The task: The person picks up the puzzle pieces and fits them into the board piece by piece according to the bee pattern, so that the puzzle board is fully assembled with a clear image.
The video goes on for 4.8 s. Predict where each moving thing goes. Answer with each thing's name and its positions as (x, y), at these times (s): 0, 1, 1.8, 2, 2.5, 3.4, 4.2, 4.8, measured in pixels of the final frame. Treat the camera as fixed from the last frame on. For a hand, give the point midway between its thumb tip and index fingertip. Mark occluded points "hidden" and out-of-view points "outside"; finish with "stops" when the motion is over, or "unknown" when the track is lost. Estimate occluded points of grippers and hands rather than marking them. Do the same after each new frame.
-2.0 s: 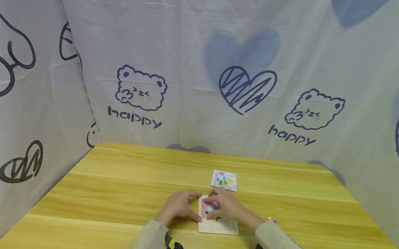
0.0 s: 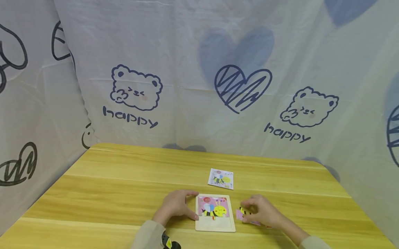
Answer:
pink corner puzzle piece with bee tail: (241, 214) (241, 214) (236, 211) (231, 210) (215, 214) (205, 220) stops
right hand: (237, 207) (237, 209) (232, 201) (228, 200) (213, 203) (203, 211) stops

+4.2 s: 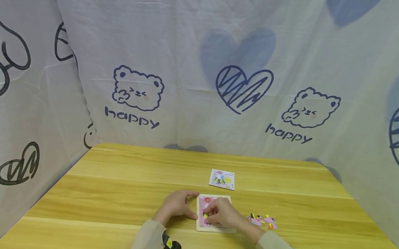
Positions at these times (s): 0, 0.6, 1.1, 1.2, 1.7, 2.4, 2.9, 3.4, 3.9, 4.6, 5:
pink edge puzzle piece with bee stripes: (256, 220) (256, 220) (256, 220) (256, 220) (256, 220) (256, 220) (256, 220) (256, 220) (256, 220) (252, 218) (244, 215)
right hand: (202, 213) (203, 214) (210, 212) (212, 213) (227, 205) (246, 203) (254, 210) (254, 214) (254, 216) (250, 210) (244, 207)

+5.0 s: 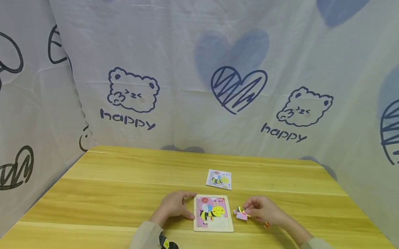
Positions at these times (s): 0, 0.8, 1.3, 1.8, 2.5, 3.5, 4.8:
pink edge puzzle piece with bee stripes: (241, 214) (221, 210) (215, 216) (214, 221) stops
right hand: (241, 206) (222, 203) (216, 208) (214, 213) (214, 215) (209, 217) (229, 207)

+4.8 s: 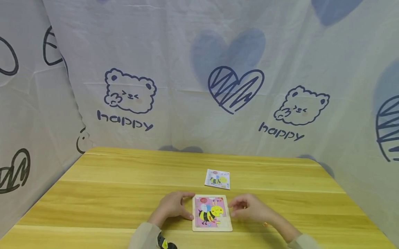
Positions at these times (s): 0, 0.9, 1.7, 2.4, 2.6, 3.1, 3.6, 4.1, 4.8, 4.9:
pink corner puzzle piece with honey pot: (266, 223) (266, 223) (264, 219) (266, 219) (266, 221) (259, 220) (244, 217) (231, 218) (224, 219) (224, 220)
right hand: (227, 207) (255, 207) (256, 213) (261, 214) (260, 212) (255, 209) (242, 206) (228, 207) (222, 208) (221, 208)

